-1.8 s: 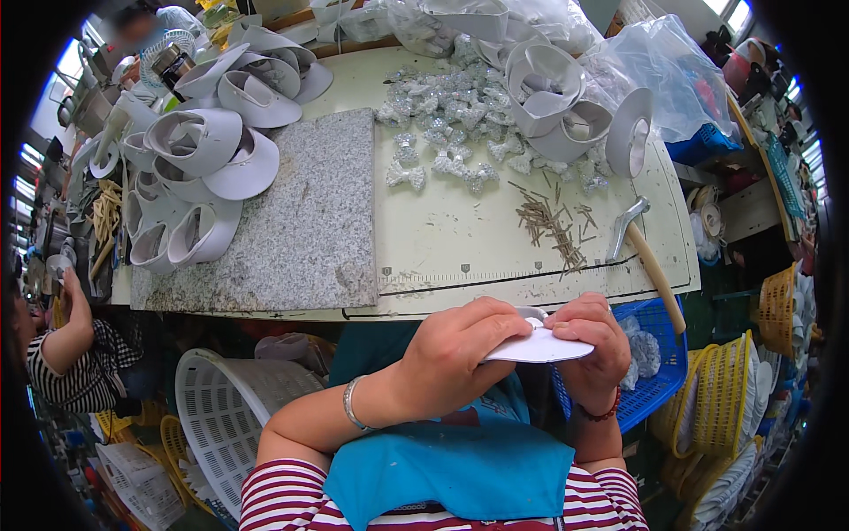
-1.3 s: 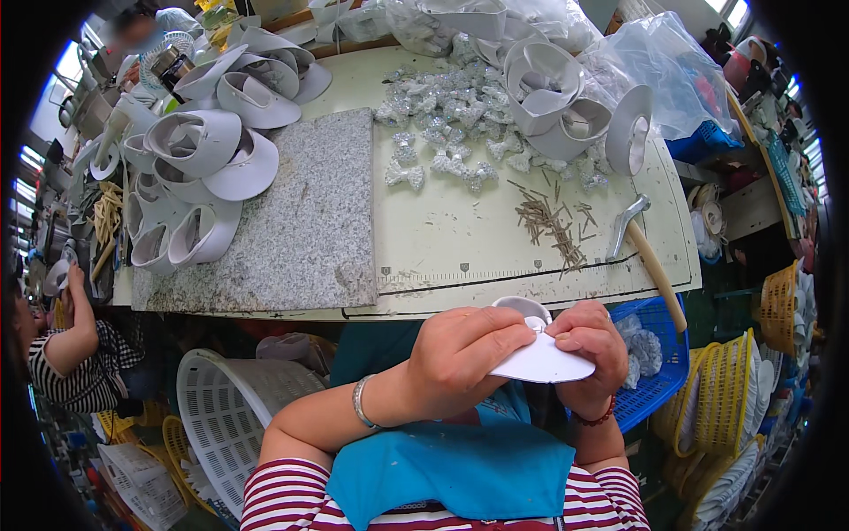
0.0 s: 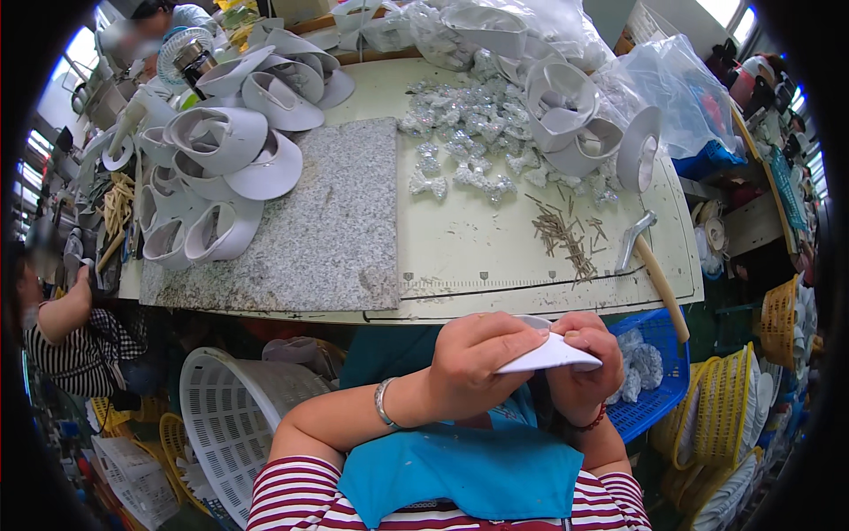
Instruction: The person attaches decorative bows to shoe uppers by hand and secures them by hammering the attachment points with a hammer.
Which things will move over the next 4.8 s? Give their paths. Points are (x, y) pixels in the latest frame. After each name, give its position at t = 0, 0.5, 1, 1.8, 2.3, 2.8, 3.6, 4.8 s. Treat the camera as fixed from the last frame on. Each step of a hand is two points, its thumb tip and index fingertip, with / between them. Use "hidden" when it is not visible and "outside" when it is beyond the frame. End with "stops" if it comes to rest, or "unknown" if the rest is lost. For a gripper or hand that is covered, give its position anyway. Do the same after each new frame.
white shoe upper: (547, 348) (360, 250) (357, 253) (361, 249) stops
wooden-handled hammer: (651, 267) (652, 266) (661, 261) (426, 259) (431, 255) (437, 270) (396, 255) (406, 243)
left hand: (538, 360)/(545, 333) (353, 296)/(361, 275) (354, 312)/(355, 286) (364, 305)/(362, 281) (369, 306)/(366, 284) (373, 309)/(369, 288) (371, 307)/(359, 273) (370, 301)/(363, 268)
right hand: (536, 351)/(569, 339) (661, 274)/(670, 252) (661, 255)/(649, 264) (433, 283)/(429, 266) (437, 277)/(437, 268) (442, 275)/(444, 264) (403, 276)/(421, 263) (414, 269)/(412, 255)

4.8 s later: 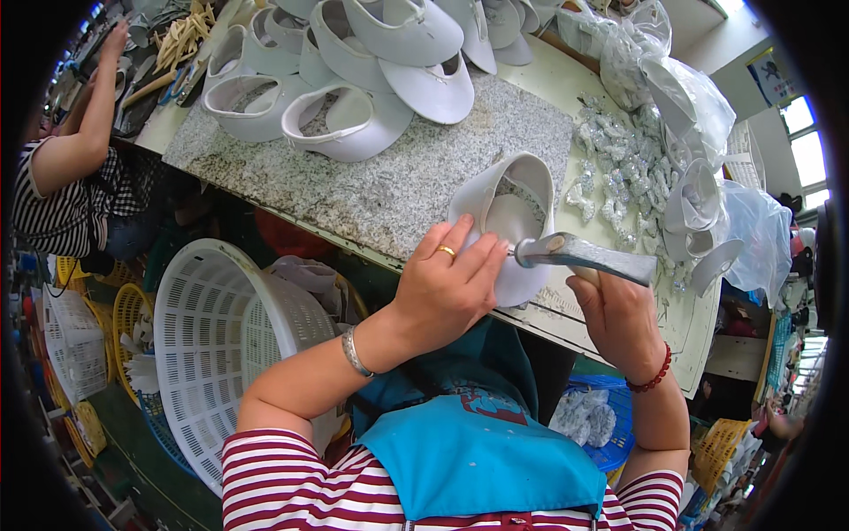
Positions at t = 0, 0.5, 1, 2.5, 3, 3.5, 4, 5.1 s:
white shoe upper: (666, 101) (666, 101) (666, 101) (664, 90) (546, 170) stops
wooden-handled hammer: (586, 260) (590, 254) (579, 290) (670, 344) stops
silver glitter bow: (621, 236) (621, 236) (621, 236) (621, 236) (621, 236) (609, 233) (618, 230) (627, 315)
small metal fastener pin: hidden hidden hidden hidden hidden hidden (643, 318) (623, 326)
left hand: (483, 281)/(499, 248) (481, 275)/(485, 252) (484, 276)/(502, 232) (655, 108)/(653, 99) (518, 155)/(540, 157) (597, 238)/(598, 226) (611, 237)/(602, 226) (628, 310)/(629, 309)
right hand: (570, 284)/(571, 269) (559, 274)/(575, 271) (559, 295)/(570, 291) (664, 341)/(679, 334) (629, 323)/(637, 318) (641, 313)/(645, 315) (649, 320)/(644, 312) (622, 338)/(619, 339)

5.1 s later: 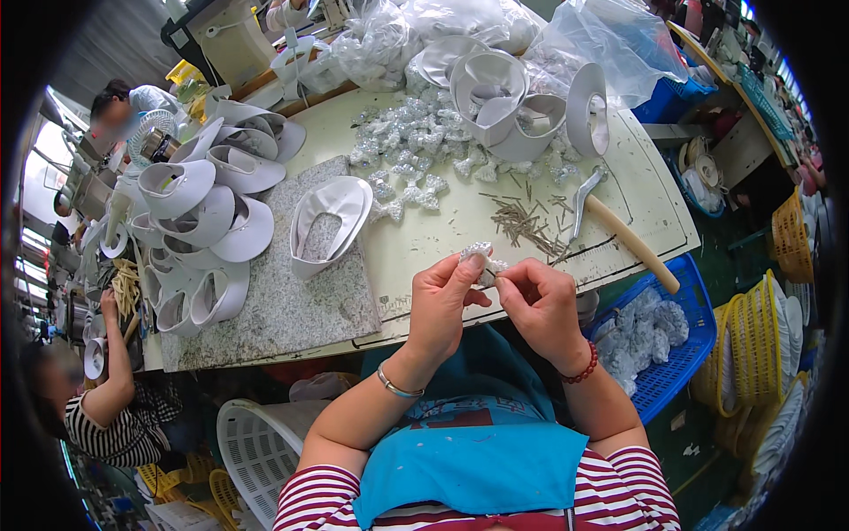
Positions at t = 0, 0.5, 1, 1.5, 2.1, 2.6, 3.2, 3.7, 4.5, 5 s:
white shoe upper: (329, 223) (329, 223) (329, 223) (329, 223) (329, 223) (329, 223) (329, 223) (329, 223) (328, 232) (368, 269)
silver glitter bow: (482, 263) (480, 269) (479, 271) (481, 272) (483, 275) (484, 278) (484, 283) (478, 282) (473, 294) (415, 302)
left hand: (475, 259)/(489, 253) (467, 263)/(486, 257) (469, 269)/(486, 259) (469, 267)/(489, 264) (471, 271)/(495, 271) (479, 279)/(498, 272) (480, 290)/(488, 271) (473, 283)/(482, 273) (349, 251)/(348, 226) (365, 243)/(350, 226)
right hand: (502, 283)/(503, 285) (501, 282)/(502, 288) (500, 285)/(502, 290) (494, 280)/(496, 287) (503, 276)/(498, 287) (498, 279)/(498, 288) (490, 284)/(489, 291) (484, 288)/(485, 295) (478, 298)/(479, 294) (424, 304)/(419, 289)

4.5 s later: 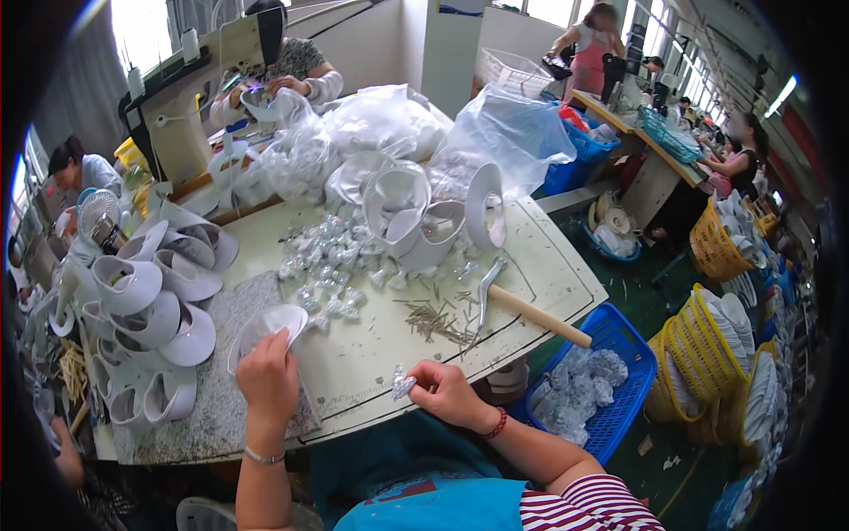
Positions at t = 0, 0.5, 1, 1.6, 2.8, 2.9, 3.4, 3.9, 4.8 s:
white shoe upper: (268, 337) (306, 370) (331, 370) (352, 382) (386, 405) stops
silver glitter bow: (402, 385) (351, 396) (347, 389) (357, 416) (381, 375) (374, 376) (373, 375) (390, 381) (407, 398)
left hand: (288, 354)/(285, 331) (302, 347)/(286, 331) (316, 355)/(310, 346) (341, 391)/(344, 383) (374, 408)/(373, 388) (374, 409)/(373, 391) (376, 405)/(377, 387) (387, 400)/(379, 391) (368, 396)/(348, 369)
right hand: (407, 388)/(408, 384) (360, 398)/(354, 385) (358, 387)/(359, 372) (368, 421)/(360, 408) (387, 397)/(387, 380) (386, 399)/(383, 380) (385, 398)/(376, 378) (394, 395)/(382, 376) (407, 405)/(404, 392)

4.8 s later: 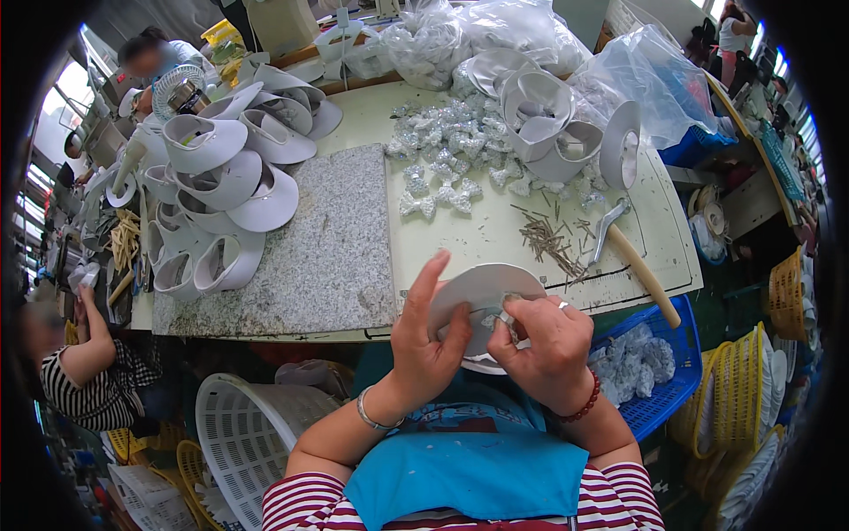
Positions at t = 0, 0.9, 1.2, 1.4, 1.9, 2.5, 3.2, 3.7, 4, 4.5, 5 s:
white shoe upper: (487, 312) (492, 297) (490, 296) (493, 296) (518, 288) (498, 285) (500, 284) (515, 288) (515, 292) (525, 286) (543, 282)
silver glitter bow: (508, 316) (501, 287) (498, 287) (501, 286) (506, 282) (512, 278) (510, 276) hidden hidden hidden hidden
left hand: (467, 304)/(455, 266) (471, 311)/(478, 299) (475, 315)/(481, 299) (476, 320)/(480, 300) (491, 338)/(502, 300) (469, 303)/(481, 293) (483, 315)/(492, 296) (491, 332)/(503, 295) (495, 337)/(510, 299) (498, 338)/(513, 297) (508, 333)/(517, 287)
right hand: (503, 324)/(508, 309) (505, 306)/(500, 287) (502, 307)/(498, 293) (502, 308)/(498, 293) (506, 309)/(510, 297) (511, 302)/(509, 284) (513, 295)/(507, 283) (508, 304)/(512, 293) (508, 313)/(516, 298) (514, 304)/(520, 290) (523, 302)/(529, 290)

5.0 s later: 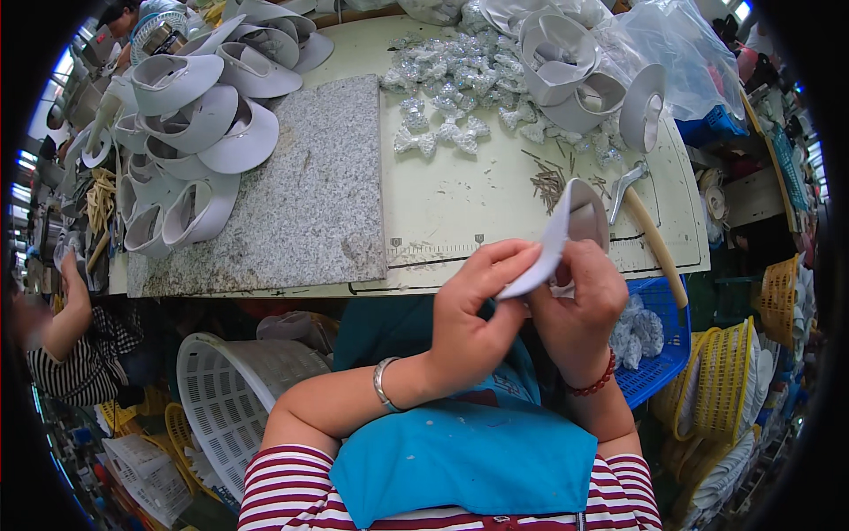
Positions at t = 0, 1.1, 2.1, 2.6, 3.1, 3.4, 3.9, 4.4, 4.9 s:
white shoe upper: (560, 240) (550, 262) (557, 270) (551, 276) stops
silver glitter bow: hidden (547, 283) (543, 294) (541, 300) (542, 301) (543, 302) (544, 308) (537, 309) (534, 308)
left hand: (516, 296)/(530, 242) (528, 288)/(542, 256) (530, 298)/(548, 265) (527, 298)/(541, 274) (532, 298)/(541, 272) (529, 299)/(538, 276) (531, 296)/(544, 278) stops
right hand: (535, 261)/(545, 248) (558, 273)/(556, 252) (556, 288)/(565, 270) (550, 294)/(557, 274) (550, 296)/(555, 276) (548, 301)/(556, 283) (551, 305)/(560, 286) (548, 298)/(551, 281) (545, 300)/(550, 283)

